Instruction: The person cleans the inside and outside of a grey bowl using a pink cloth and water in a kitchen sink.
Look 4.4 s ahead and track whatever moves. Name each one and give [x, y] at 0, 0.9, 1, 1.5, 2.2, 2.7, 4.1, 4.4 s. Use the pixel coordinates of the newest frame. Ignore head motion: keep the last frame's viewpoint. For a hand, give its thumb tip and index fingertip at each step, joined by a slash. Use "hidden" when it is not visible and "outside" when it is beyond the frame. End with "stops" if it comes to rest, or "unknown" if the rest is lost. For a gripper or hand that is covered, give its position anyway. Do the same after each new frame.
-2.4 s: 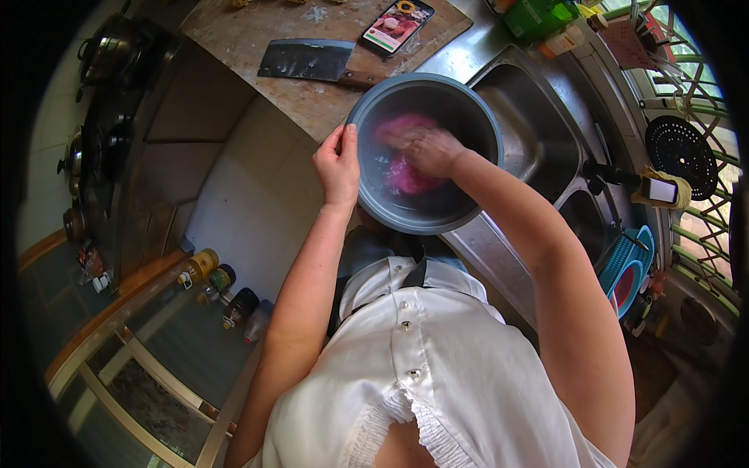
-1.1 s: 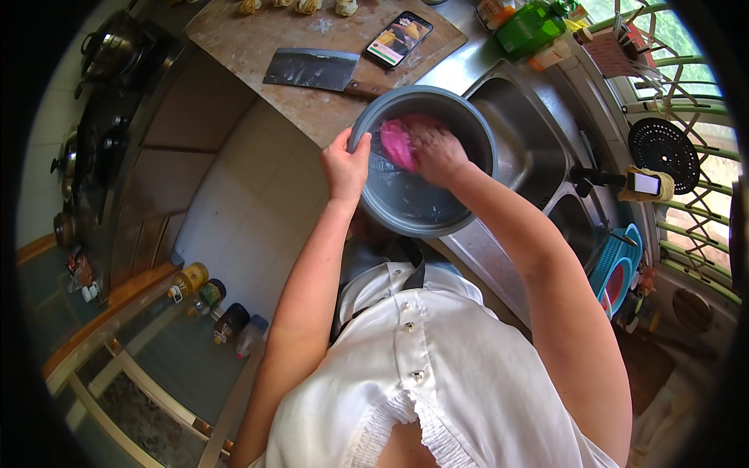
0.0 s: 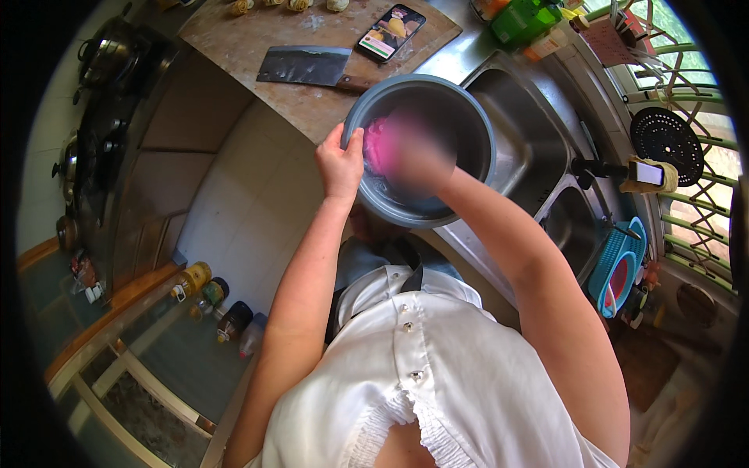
pink cloth: [384, 145] [401, 138] [398, 139] [387, 144] [387, 144] [387, 144] [402, 134] [392, 131]
left hand: [359, 128]/[356, 127] [360, 132]/[356, 128] [361, 131]/[357, 127] [366, 120]/[363, 115] [370, 118]/[367, 112] [371, 120]/[369, 116] [357, 127]/[354, 128] [362, 121]/[355, 103]
right hand: [396, 158]/[391, 147] [387, 168]/[384, 135] [382, 168]/[378, 131] [426, 143]/[417, 114] [462, 150]/[451, 124] [456, 184]/[462, 170] [389, 170]/[373, 149] [395, 154]/[386, 129]

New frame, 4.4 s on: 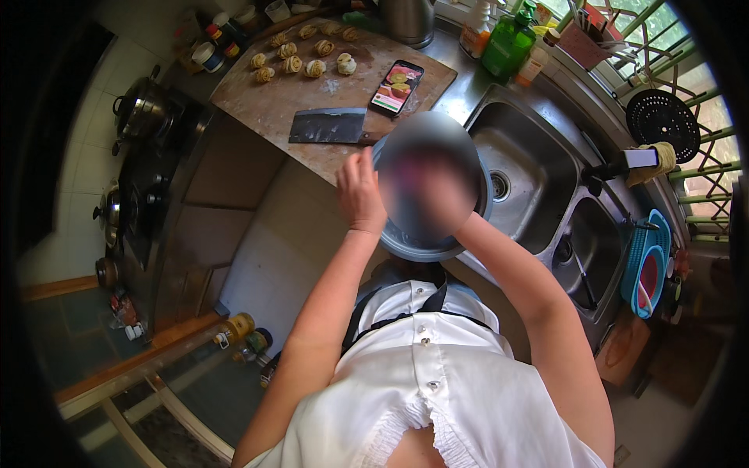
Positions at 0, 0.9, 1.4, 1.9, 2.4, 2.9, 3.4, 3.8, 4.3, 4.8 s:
pink cloth: [412, 175] [415, 179] [423, 168] [439, 193] [433, 194] [392, 213] [399, 208] [373, 203] [361, 203] [407, 212]
left hand: [385, 170]/[376, 155] [414, 181]/[429, 179] [399, 202]/[404, 189] [394, 216]/[397, 215] [387, 205]/[388, 184] [376, 183]/[372, 186] [363, 179]/[378, 178] [356, 181]/[369, 180] [360, 175]/[371, 179] [372, 170]/[375, 183]
right hand: [420, 198]/[408, 175] [419, 188]/[425, 185] [434, 183]/[438, 155] [413, 208]/[411, 183] [412, 228]/[402, 216] [408, 244]/[406, 235] [383, 225]/[378, 219] [383, 226]/[376, 218] [372, 209]/[368, 202] [459, 236]/[458, 234]

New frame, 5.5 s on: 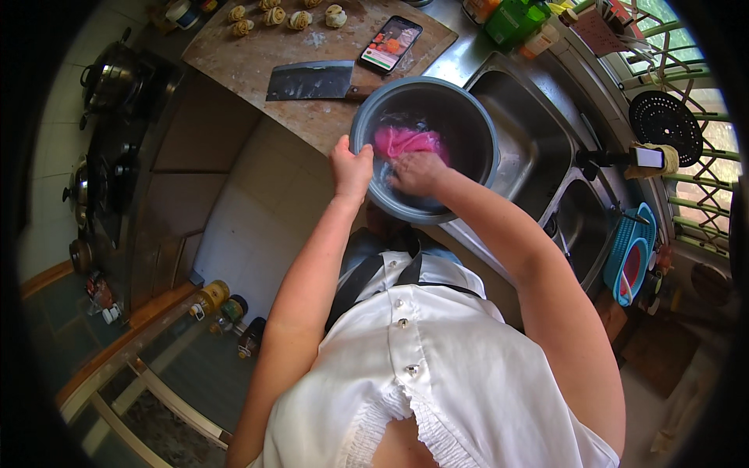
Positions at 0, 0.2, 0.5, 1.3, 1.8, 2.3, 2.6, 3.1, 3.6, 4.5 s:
grey metal bowl: [425, 150] [426, 150] [427, 149] [441, 149] [476, 145] [511, 161] [520, 169] [532, 147] [554, 117] [532, 168]
pink cloth: [407, 144] [422, 131] [455, 146] [414, 120] [457, 152] [471, 166] [489, 184] [551, 194] [545, 192] [545, 185]
left hand: [367, 144]/[364, 146] [370, 149]/[368, 147] [373, 146]/[367, 152] [391, 145]/[388, 147] [431, 134]/[429, 132] [470, 157]/[470, 152] [482, 165]/[483, 161] [502, 144]/[504, 146] [516, 137]/[522, 145] [478, 174]/[479, 164]
right hand: [390, 180]/[387, 156] [407, 162]/[417, 145] [437, 180]/[446, 172] [433, 109]/[433, 99] [461, 167]/[468, 152] [480, 173]/[477, 163] [498, 174]/[487, 172] [567, 189]/[558, 177] [563, 185]/[552, 169] [548, 165]/[552, 177]

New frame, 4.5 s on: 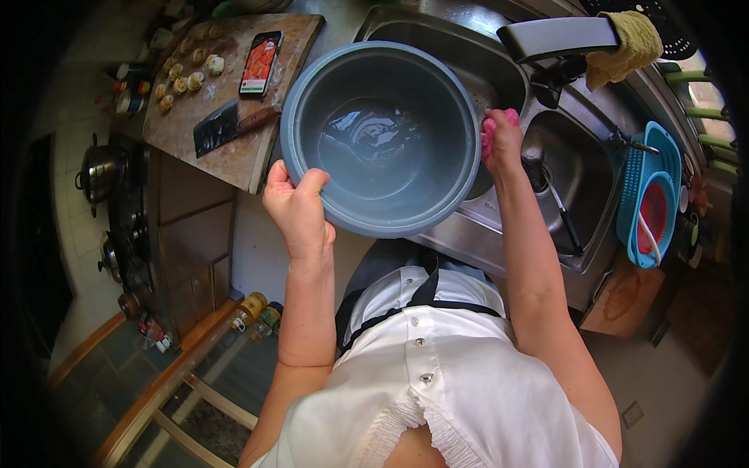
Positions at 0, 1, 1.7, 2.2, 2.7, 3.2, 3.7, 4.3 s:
grey metal bowl: [380, 138] [424, 118] [438, 121] [381, 119] [360, 90] [335, 79] [296, 99] [318, 149]
pink cloth: [494, 132] [545, 129] [529, 118] [509, 138] [437, 148] [396, 123] [426, 125] [447, 129]
left hand: [321, 173]/[311, 165] [357, 139]/[350, 125] [385, 142]/[376, 130] [330, 158]/[317, 156] [320, 157]/[314, 164] [316, 163]/[315, 168] [258, 191]/[245, 190] [273, 205]/[259, 205]
right hand: [489, 106]/[500, 120] [545, 121]/[556, 111] [532, 97]/[532, 95] [523, 113]/[504, 117] [445, 123]/[428, 120] [420, 98]/[379, 97] [438, 98]/[423, 105] [439, 113]/[447, 119]

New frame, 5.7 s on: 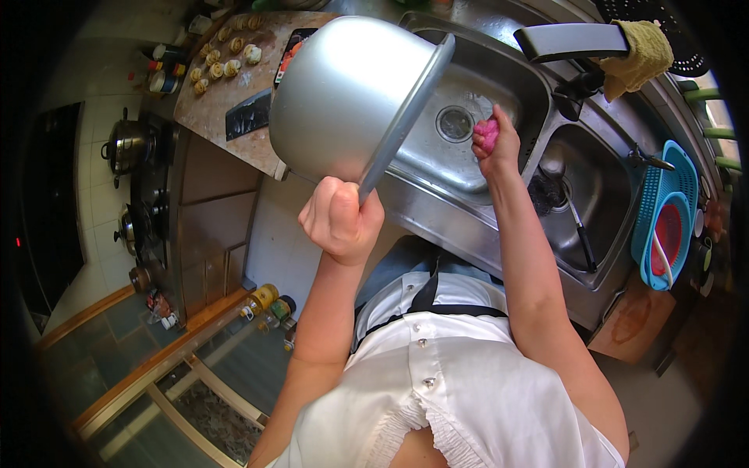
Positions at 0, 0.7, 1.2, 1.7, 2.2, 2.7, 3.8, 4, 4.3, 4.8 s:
grey metal bowl: [357, 103] [378, 161] [382, 160] [381, 159] [376, 159] [383, 160] [389, 149] [393, 147] [384, 154] [374, 158]
pink cloth: [487, 135] [438, 160] [400, 151] [365, 204] hidden hidden hidden hidden [420, 152] [450, 161]
left hand: [350, 174]/[351, 193] [330, 190]/[324, 192] [334, 190]/[331, 194] [327, 188]/[322, 190] [325, 187]/[320, 191] [331, 183]/[326, 184] [339, 171]/[336, 168] [342, 170]/[340, 165] [331, 178]/[329, 172] [322, 185]/[320, 176]
right hand: [497, 105]/[490, 116] [433, 149]/[433, 126] [414, 156]/[409, 147] [381, 201]/[359, 182] [411, 166]/[411, 153] [419, 172]/[417, 157] [414, 169]/[417, 155] [413, 164]/[417, 154] [418, 152]/[418, 147] [438, 152]/[434, 149]

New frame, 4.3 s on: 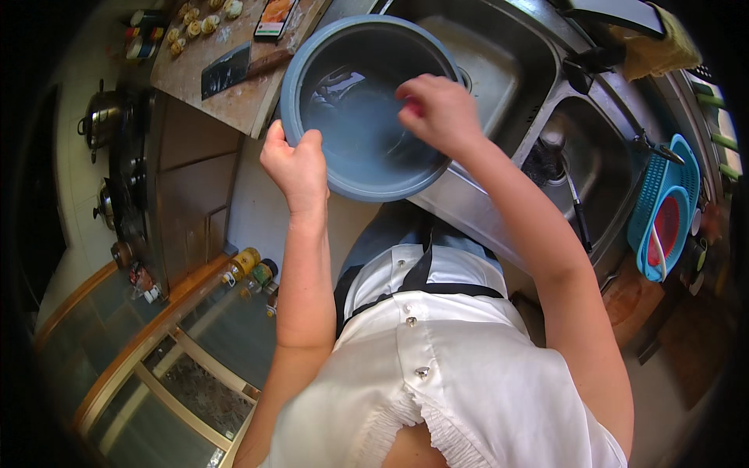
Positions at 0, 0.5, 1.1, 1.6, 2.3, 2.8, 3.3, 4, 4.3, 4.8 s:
grey metal bowl: [372, 108] [361, 111] [378, 114] [377, 111] [362, 134] [319, 160] [309, 156] [339, 136] [365, 112] [417, 77]
pink cloth: [413, 108] [448, 119] [413, 108] [390, 102] [390, 124] [390, 124] [330, 119] [317, 132] [391, 128] [516, 141]
left hand: [311, 133]/[309, 126] [301, 140]/[299, 130] [320, 137]/[315, 134] [313, 142]/[311, 135] [275, 189]/[281, 186] [237, 190]/[219, 161] [261, 206]/[227, 168] [272, 181]/[251, 138] [297, 150]/[272, 104] [366, 110]/[388, 97]
right hand: [411, 107]/[411, 102] [434, 108]/[430, 105] [404, 123]/[406, 116] [384, 119]/[394, 114] [439, 118]/[435, 96] [354, 78]/[352, 63] [347, 129]/[352, 109] [339, 140]/[330, 131] [386, 151]/[386, 136] [563, 144]/[531, 114]

